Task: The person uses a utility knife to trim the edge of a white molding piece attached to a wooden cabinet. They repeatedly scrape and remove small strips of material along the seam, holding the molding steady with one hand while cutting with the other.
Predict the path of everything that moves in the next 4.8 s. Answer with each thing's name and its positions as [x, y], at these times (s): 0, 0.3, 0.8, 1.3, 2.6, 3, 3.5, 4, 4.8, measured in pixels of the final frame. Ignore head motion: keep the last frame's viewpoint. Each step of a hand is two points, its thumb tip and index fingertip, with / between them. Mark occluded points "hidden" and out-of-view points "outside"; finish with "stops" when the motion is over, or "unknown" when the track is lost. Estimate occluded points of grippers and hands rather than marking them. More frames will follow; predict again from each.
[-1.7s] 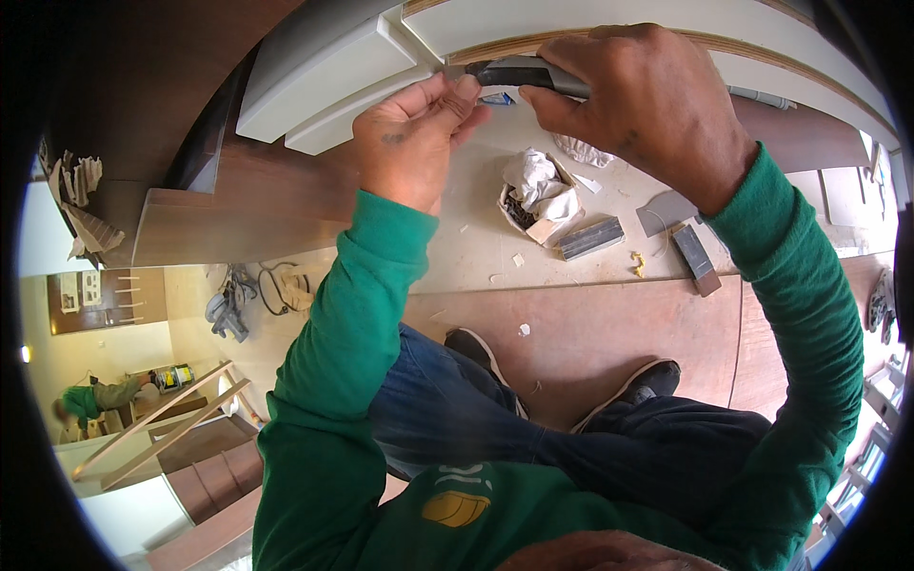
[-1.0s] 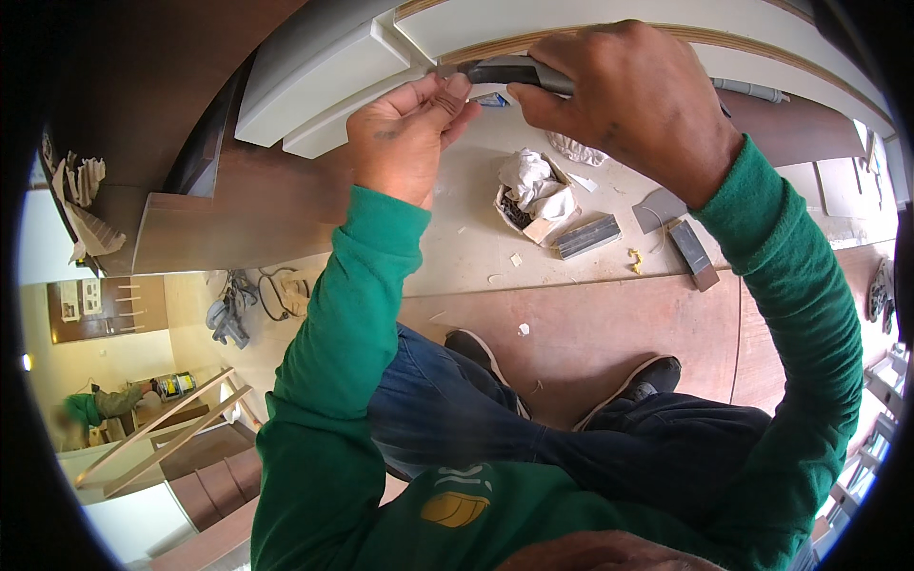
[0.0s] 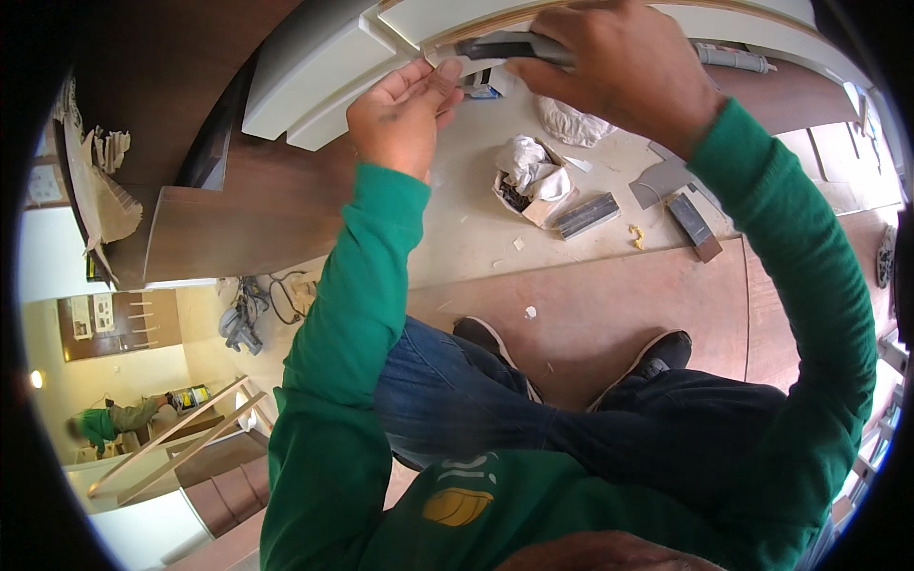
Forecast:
black and gray utility knife: [540, 49] [620, 180] [614, 216] [593, 176] [534, 55] [552, 31] [524, 40] [517, 36] [522, 30]
left hand: [456, 61]/[439, 69] [431, 79]/[404, 59] [420, 80]/[404, 54] [520, 179]/[509, 181] [463, 77]/[438, 70] [452, 68]/[427, 64] [453, 65]/[435, 62] [453, 63]/[430, 65] [454, 53]/[442, 62]
right hand: [527, 66]/[562, 46] [616, 200]/[630, 172] [616, 232]/[625, 206] [596, 198]/[601, 162] [523, 72]/[550, 46] [531, 55]/[565, 33] [518, 61]/[565, 42] [500, 52]/[534, 30] [506, 52]/[536, 24]

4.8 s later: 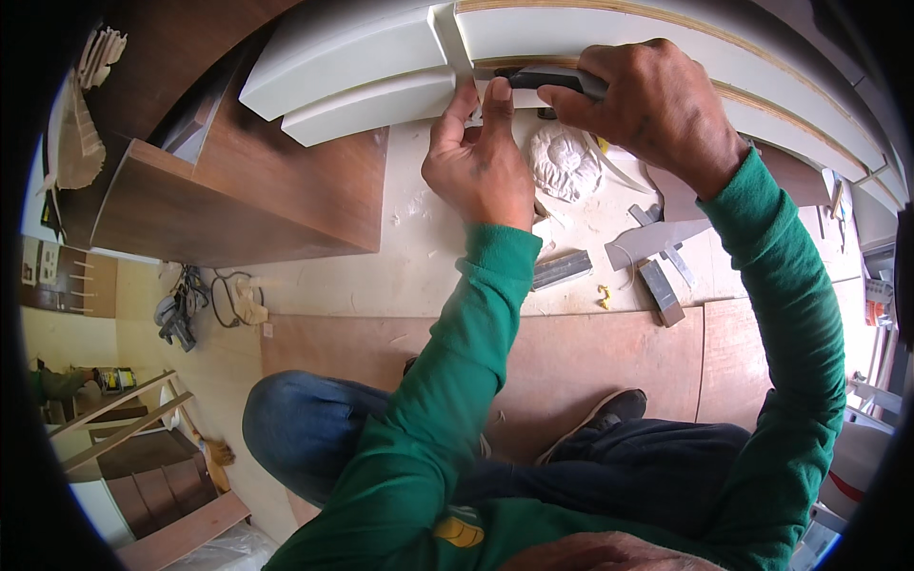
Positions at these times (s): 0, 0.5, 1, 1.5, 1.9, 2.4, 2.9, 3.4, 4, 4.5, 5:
black and gray utility knife: [574, 81] [571, 86] [568, 80] [571, 83] [571, 80] [631, 199] [629, 233] [626, 232] [632, 157] [597, 145] [580, 139]
left hand: [500, 84]/[476, 88] [502, 92]/[471, 93] [499, 82]/[465, 91] [499, 85]/[468, 92] [499, 80]/[471, 89] [443, 116]/[430, 110] [484, 86]/[456, 68] [488, 118]/[478, 107] [476, 91]/[466, 69] [417, 95]/[412, 91] [461, 91]/[456, 74]
right hand: [555, 98]/[587, 79] [553, 101]/[580, 80] [550, 103]/[580, 70] [550, 99]/[591, 74] [559, 101]/[583, 65] [624, 222]/[654, 184] [627, 245]/[654, 226] [624, 245]/[649, 223] [630, 176]/[641, 144] [617, 108]/[601, 178] [570, 107]/[562, 142]

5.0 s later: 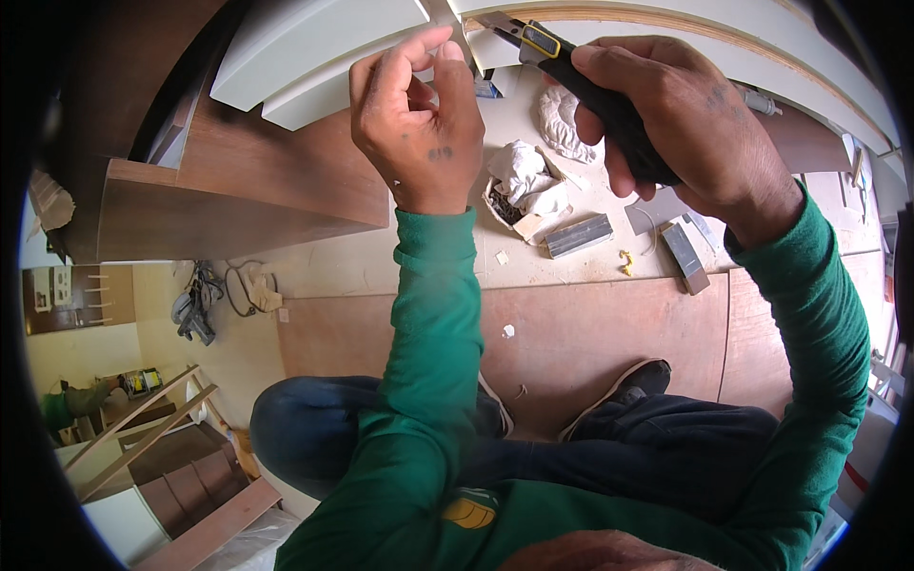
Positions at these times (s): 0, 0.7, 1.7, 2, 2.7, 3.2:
black and gray utility knife: [594, 94] [634, 126] [648, 134] [639, 159] [628, 200] [632, 225]
left hand: [451, 50]/[444, 32] [465, 55]/[447, 27] [434, 55]/[413, 41] [412, 37]/[393, 34] [375, 8]/[382, 14] [357, 7]/[341, 11]
right hand: [579, 57]/[573, 99] [632, 97]/[617, 129] [658, 147]/[649, 145] [593, 134]/[590, 133] [351, 75]/[371, 45] [314, 82]/[320, 33]

